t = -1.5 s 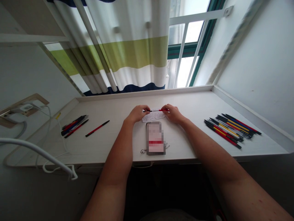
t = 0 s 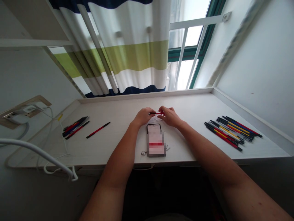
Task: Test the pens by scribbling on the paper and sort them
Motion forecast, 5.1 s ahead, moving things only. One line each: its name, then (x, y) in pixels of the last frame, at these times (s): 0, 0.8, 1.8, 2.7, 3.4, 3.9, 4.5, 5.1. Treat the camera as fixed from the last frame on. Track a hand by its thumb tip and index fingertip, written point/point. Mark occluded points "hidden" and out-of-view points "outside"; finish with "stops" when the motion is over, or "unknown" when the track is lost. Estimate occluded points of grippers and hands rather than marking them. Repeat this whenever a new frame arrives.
red pen with black ends: (159, 113) (159, 114) (163, 103) (167, 99) (170, 102) (171, 103) (166, 105) (167, 105)
left hand: (155, 115)/(157, 114) (155, 114)/(158, 114) (157, 109)/(158, 107) (147, 109)/(148, 111) (149, 110)/(149, 112) (150, 115)/(150, 112) (151, 115)/(151, 113) (154, 112)/(154, 108)
right hand: (158, 113)/(158, 114) (159, 112)/(160, 115) (167, 97)/(164, 101) (174, 85)/(167, 95) (166, 88)/(165, 95) (163, 99)/(163, 106) (160, 107)/(160, 110) (156, 103)/(160, 109)

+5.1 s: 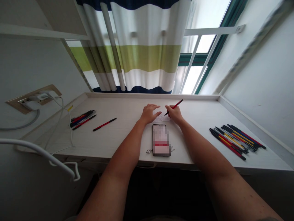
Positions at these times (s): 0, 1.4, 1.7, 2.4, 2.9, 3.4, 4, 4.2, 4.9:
red pen with black ends: (174, 107) (169, 102) (199, 124) (225, 145) stops
red pen with black ends: (105, 124) (105, 124) (105, 124) (105, 124) (103, 124) (167, 109) (166, 109) (165, 108) (167, 109)
left hand: (160, 113)/(161, 109) (167, 110)/(167, 113) (192, 125)/(192, 125) (155, 112)/(158, 112) (103, 125)/(105, 126) (163, 101)/(164, 103) (163, 100)/(164, 102) (162, 100)/(163, 102) (164, 104)/(163, 106)
right hand: (164, 104)/(167, 110) (166, 98)/(167, 101) (205, 123)/(206, 123) (193, 132)/(191, 135) (104, 123)/(109, 122) (166, 103)/(162, 109) (164, 107)/(162, 113) (164, 108)/(163, 112) (165, 108)/(166, 111)

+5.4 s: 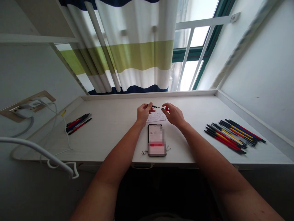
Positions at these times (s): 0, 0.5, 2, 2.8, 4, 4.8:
black pen tip section: (154, 107) (148, 113) (149, 119) (149, 119) (149, 119) (151, 116)
left hand: (154, 102)/(152, 108) (149, 113)/(148, 111) (146, 114)/(148, 113) (150, 112)/(150, 113) (150, 112)/(152, 113) (151, 119)/(151, 118)
right hand: (162, 109)/(161, 109) (166, 111)/(164, 111) (163, 113)/(161, 112) (162, 112)/(160, 114) (167, 111)/(165, 113) (167, 108)/(167, 109)

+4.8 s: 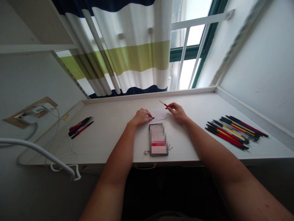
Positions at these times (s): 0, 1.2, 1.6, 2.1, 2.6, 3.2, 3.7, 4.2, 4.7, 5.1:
red pen with black ends: (170, 108) (163, 111) (162, 111) (162, 112) (161, 112) (161, 112) (162, 104) (174, 102) stops
left hand: (152, 119)/(152, 118) (151, 112)/(152, 112) (154, 113)/(156, 113) (155, 113)/(157, 112) (156, 113)/(157, 113) (156, 113)/(157, 113) (156, 109)/(157, 108) (154, 109)/(154, 109) (151, 111)/(151, 112) (151, 112)/(151, 113)
right hand: (167, 108)/(167, 108) (166, 111)/(165, 112) (162, 111)/(161, 113) (160, 112)/(160, 115) (159, 112)/(160, 115) (160, 112)/(161, 115) (167, 101)/(165, 104) (187, 84)/(179, 95) (185, 85)/(177, 93) (179, 85)/(173, 94)

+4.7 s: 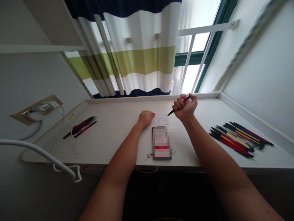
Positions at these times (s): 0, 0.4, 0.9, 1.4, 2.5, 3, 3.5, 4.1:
red pen with black ends: (179, 106) (180, 105) (177, 108) (171, 110) (173, 109) (173, 108) (214, 134) (227, 146)
left hand: (154, 113)/(154, 114) (154, 115)/(154, 115) (154, 118)/(155, 114) (155, 119)/(155, 115) (159, 115)/(160, 113) (164, 116)/(164, 113) (200, 133)/(203, 133) (175, 120)/(179, 121)
right hand: (191, 90)/(182, 97) (184, 90)/(178, 98) (170, 101)/(170, 109) (162, 112)/(165, 116) (167, 111)/(171, 97) (166, 110)/(173, 96) (217, 133)/(220, 131) (191, 132)/(190, 135)

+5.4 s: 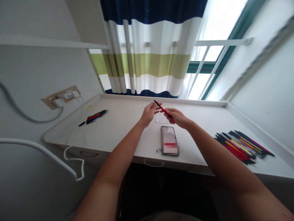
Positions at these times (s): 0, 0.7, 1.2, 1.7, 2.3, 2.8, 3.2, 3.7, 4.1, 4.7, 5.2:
red pen with black ends: (164, 110) (172, 111) (172, 113) (174, 114) (175, 116) (180, 115) (178, 118) stops
left hand: (157, 104)/(159, 103) (165, 105)/(165, 106) (169, 107)/(168, 108) (171, 109)/(170, 110) (171, 111)/(170, 112) (163, 114)/(162, 113) (157, 115)/(158, 114) (164, 119)/(164, 120) (150, 109)/(152, 109) (148, 111)/(148, 111) (149, 112)/(148, 111)
right hand: (162, 110)/(161, 112) (169, 114)/(171, 116) (170, 114)/(171, 117) (170, 113)/(171, 115) (172, 114)/(172, 116) (177, 114)/(174, 115) (172, 117)/(169, 114) (171, 119)/(169, 120) (174, 115)/(171, 110) (187, 109)/(183, 111) (186, 110)/(183, 112)

